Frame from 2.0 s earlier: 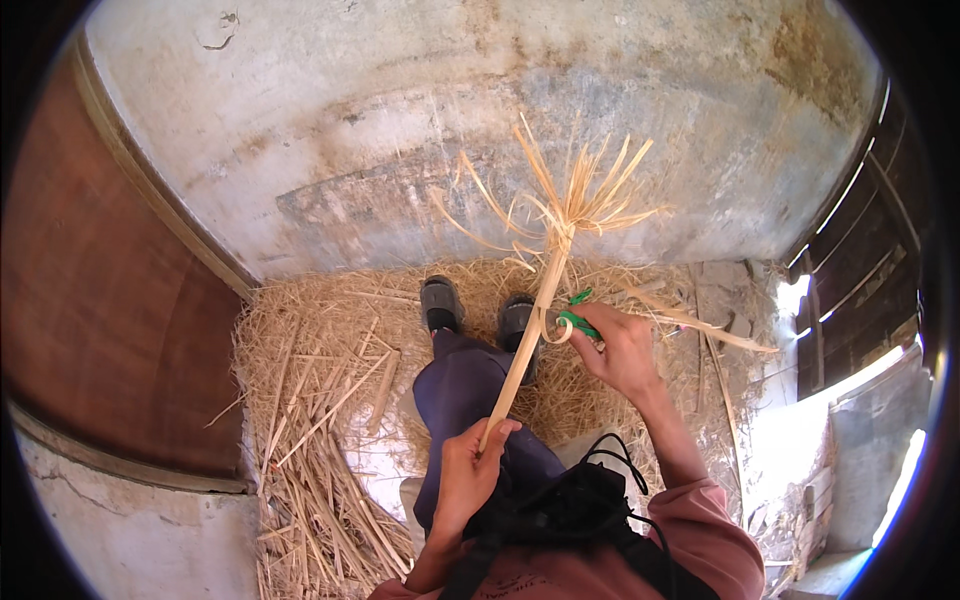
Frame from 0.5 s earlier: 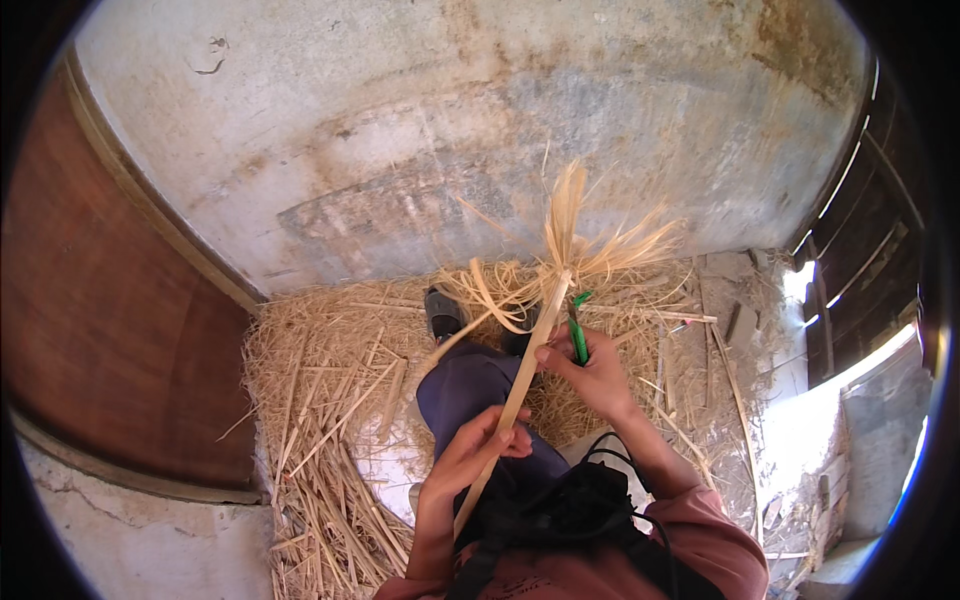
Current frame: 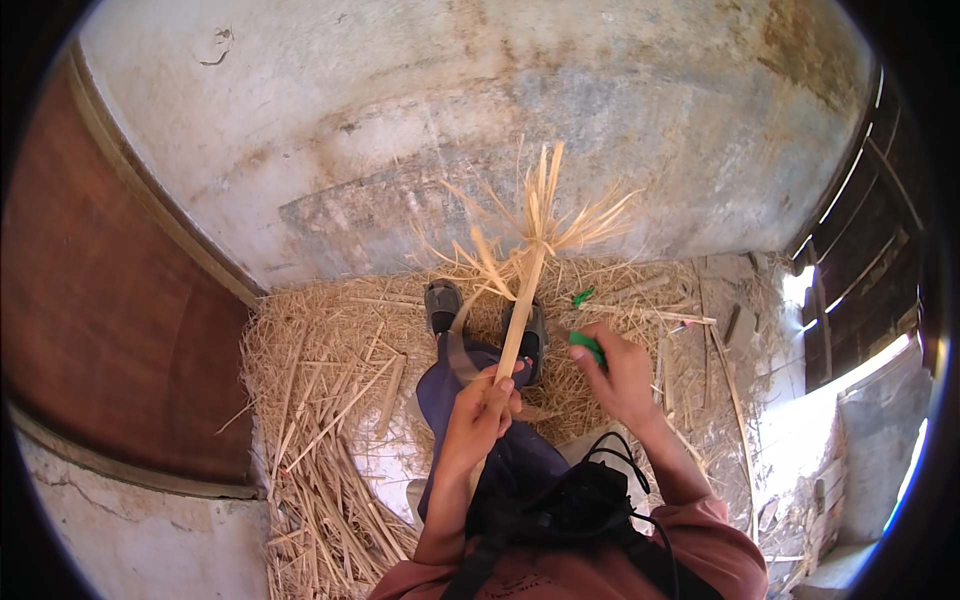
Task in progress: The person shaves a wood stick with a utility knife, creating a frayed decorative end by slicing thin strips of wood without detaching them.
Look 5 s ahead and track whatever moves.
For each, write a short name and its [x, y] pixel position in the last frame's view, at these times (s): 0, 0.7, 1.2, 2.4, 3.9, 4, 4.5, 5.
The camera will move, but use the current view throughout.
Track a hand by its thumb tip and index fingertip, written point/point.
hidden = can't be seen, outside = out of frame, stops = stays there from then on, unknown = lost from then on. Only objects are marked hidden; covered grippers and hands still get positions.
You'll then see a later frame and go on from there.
wood stick with frayed end: [513, 337] [528, 346] [528, 346] [528, 346] [537, 363] [535, 360] [533, 367] [528, 372]
green utility knife: [586, 346] [543, 374] [551, 363] [543, 371] [592, 321] [584, 326] [586, 318] [585, 312]
left hand: [508, 380]/[520, 366] [527, 385]/[531, 390] [521, 384]/[528, 378] [518, 383]/[527, 383] [519, 411]/[530, 403] [517, 411]/[528, 403] [515, 417]/[524, 414] [512, 421]/[521, 421]
right hand: [571, 351]/[582, 338] [537, 387]/[547, 366] [541, 374]/[554, 355] [534, 384]/[546, 362] [576, 332]/[581, 321] [571, 335]/[579, 318] [569, 326]/[580, 309] [569, 320]/[573, 312]

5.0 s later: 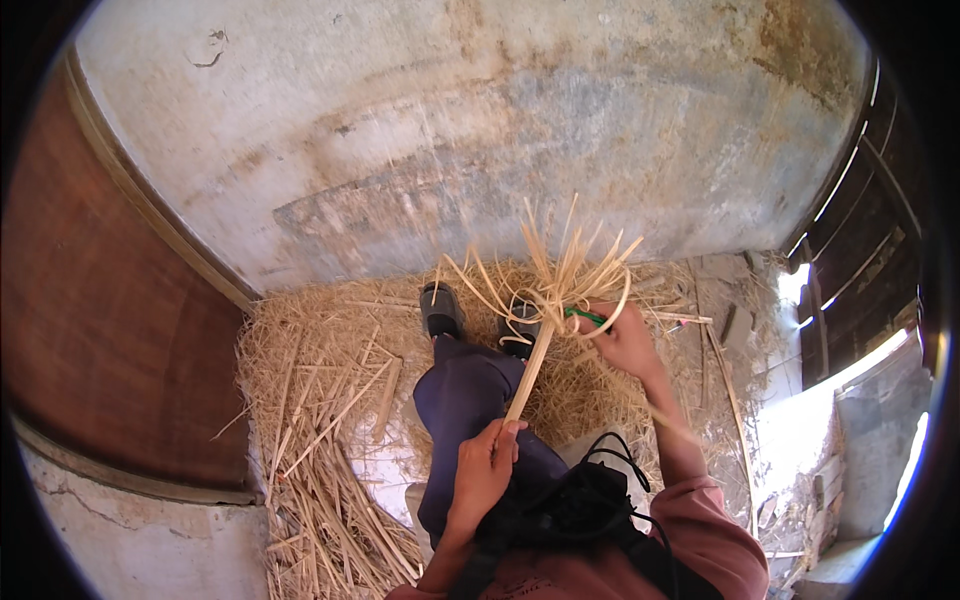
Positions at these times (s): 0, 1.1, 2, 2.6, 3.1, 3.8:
wood stick with frayed end: [530, 375] [545, 315] [547, 341] [532, 331] [556, 331] [545, 298]
green utility knife: [586, 315] [534, 396] [613, 293] [609, 339] [590, 339] [539, 394]
left hand: [514, 425]/[522, 424] [538, 405]/[524, 407] [512, 429]/[517, 433] [490, 404]/[510, 433] [520, 412]/[531, 439] [526, 403]/[515, 409]
right hand: [570, 323]/[574, 315] [533, 408]/[535, 384] [598, 300]/[606, 290] [594, 348]/[605, 336] [551, 349]/[550, 317] [534, 407]/[542, 382]

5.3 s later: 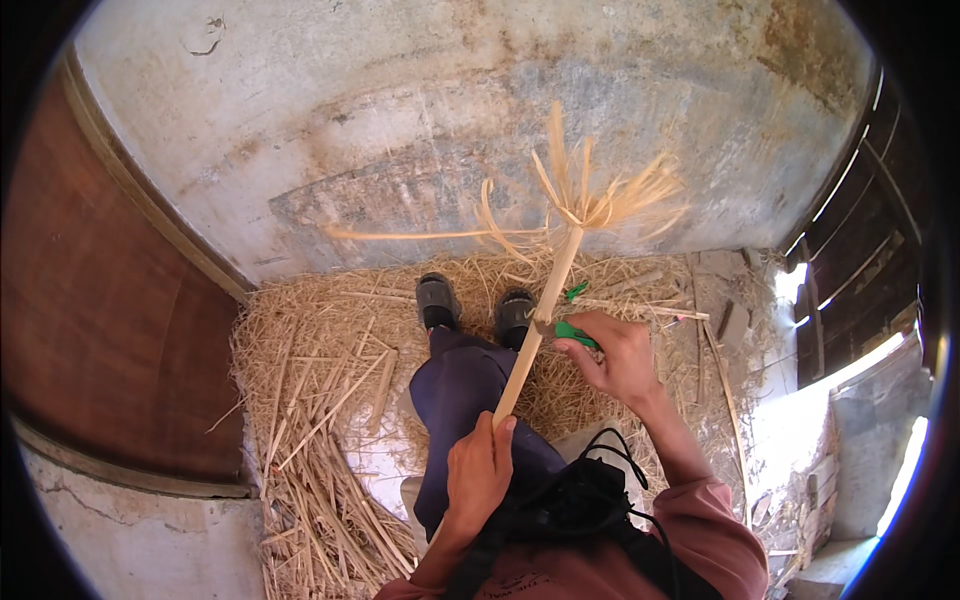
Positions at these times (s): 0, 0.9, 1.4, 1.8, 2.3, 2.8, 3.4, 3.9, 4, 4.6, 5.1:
wood stick with frayed end: [537, 330] [541, 358] [538, 328] [536, 329] [532, 325] [529, 327] [527, 325] [521, 328] [521, 327] [534, 365] [538, 354]
green utility knife: [567, 331] [605, 286] [558, 367] [542, 375] [543, 366] [546, 356] [544, 352] [540, 348] [539, 350] [598, 289] [594, 298]
left hand: [508, 419]/[498, 437] [508, 442]/[496, 460] [510, 420]/[496, 437] [513, 412]/[498, 429] [509, 411]/[497, 432] [508, 414]/[495, 434] [505, 413]/[492, 434] [501, 417]/[490, 439] [500, 418]/[489, 440] [506, 445]/[500, 461] [500, 436]/[499, 463]
right hand: [558, 347]/[569, 328] [596, 290]/[602, 275] [547, 378]/[558, 354] [534, 391]/[546, 368] [537, 381]/[547, 358] [538, 371]/[550, 349] [536, 367]/[548, 345] [535, 364]/[546, 343] [533, 364]/[544, 342] [590, 294]/[598, 277] [594, 290]/[579, 305]

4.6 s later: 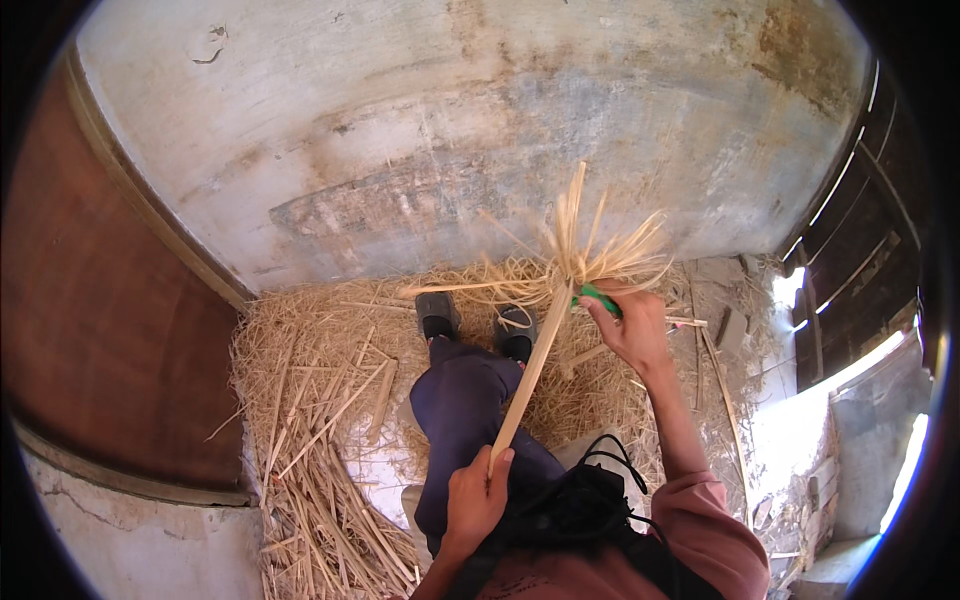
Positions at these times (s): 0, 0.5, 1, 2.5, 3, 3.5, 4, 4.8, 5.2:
wood stick with frayed end: [533, 372] [537, 361] [537, 331] [538, 368] [549, 328] [551, 324] [550, 321] [545, 320] [539, 332]
green utility knife: [595, 297] [591, 306] [546, 382] [593, 305] [547, 385] [546, 384] [550, 386] [556, 365] [562, 345]
left hand: [506, 451]/[500, 467] [499, 442]/[499, 469] [500, 425]/[506, 450] [502, 448]/[504, 459] [520, 416]/[513, 413] [520, 407]/[523, 404] [518, 405]/[522, 406] [512, 408]/[518, 413] [509, 412]/[515, 425]
right hand: [587, 301]/[595, 284] [592, 297]/[577, 313] [539, 397]/[549, 374] [597, 303]/[589, 313] [538, 400]/[550, 377] [540, 398]/[551, 375] [541, 398]/[552, 376] [548, 377]/[560, 357] [552, 359]/[565, 339]

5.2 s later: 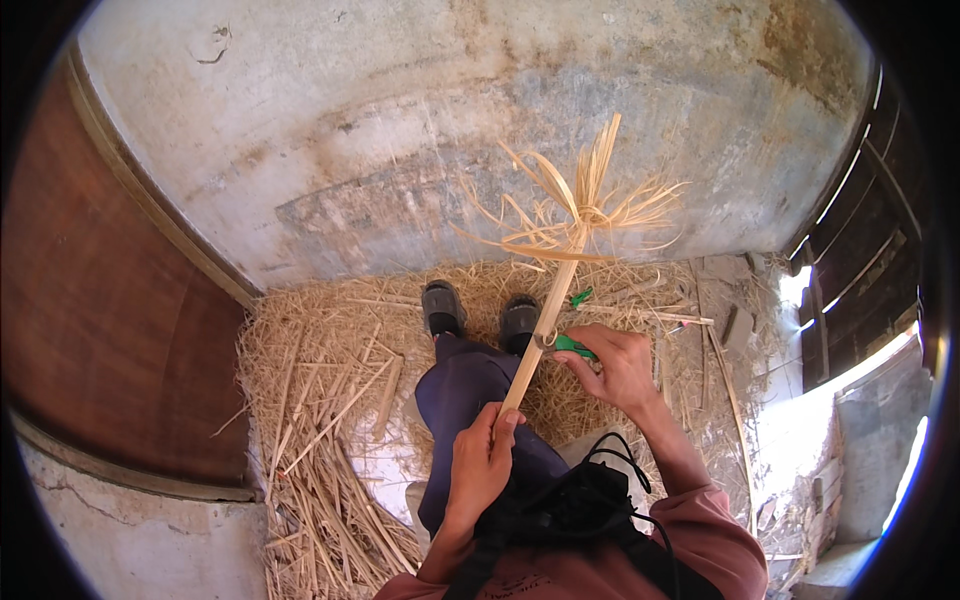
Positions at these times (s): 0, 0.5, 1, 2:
wood stick with frayed end: [543, 330] [540, 330] [539, 348] [544, 365]
green utility knife: [566, 343] [566, 345] [582, 318] [609, 302]
left hand: [512, 410]/[518, 423] [509, 413]/[514, 425] [508, 430]/[511, 439] [509, 446]/[512, 457]
right hand: [556, 358]/[569, 338] [557, 353]/[569, 335] [573, 327]/[581, 309] [593, 308]/[595, 299]

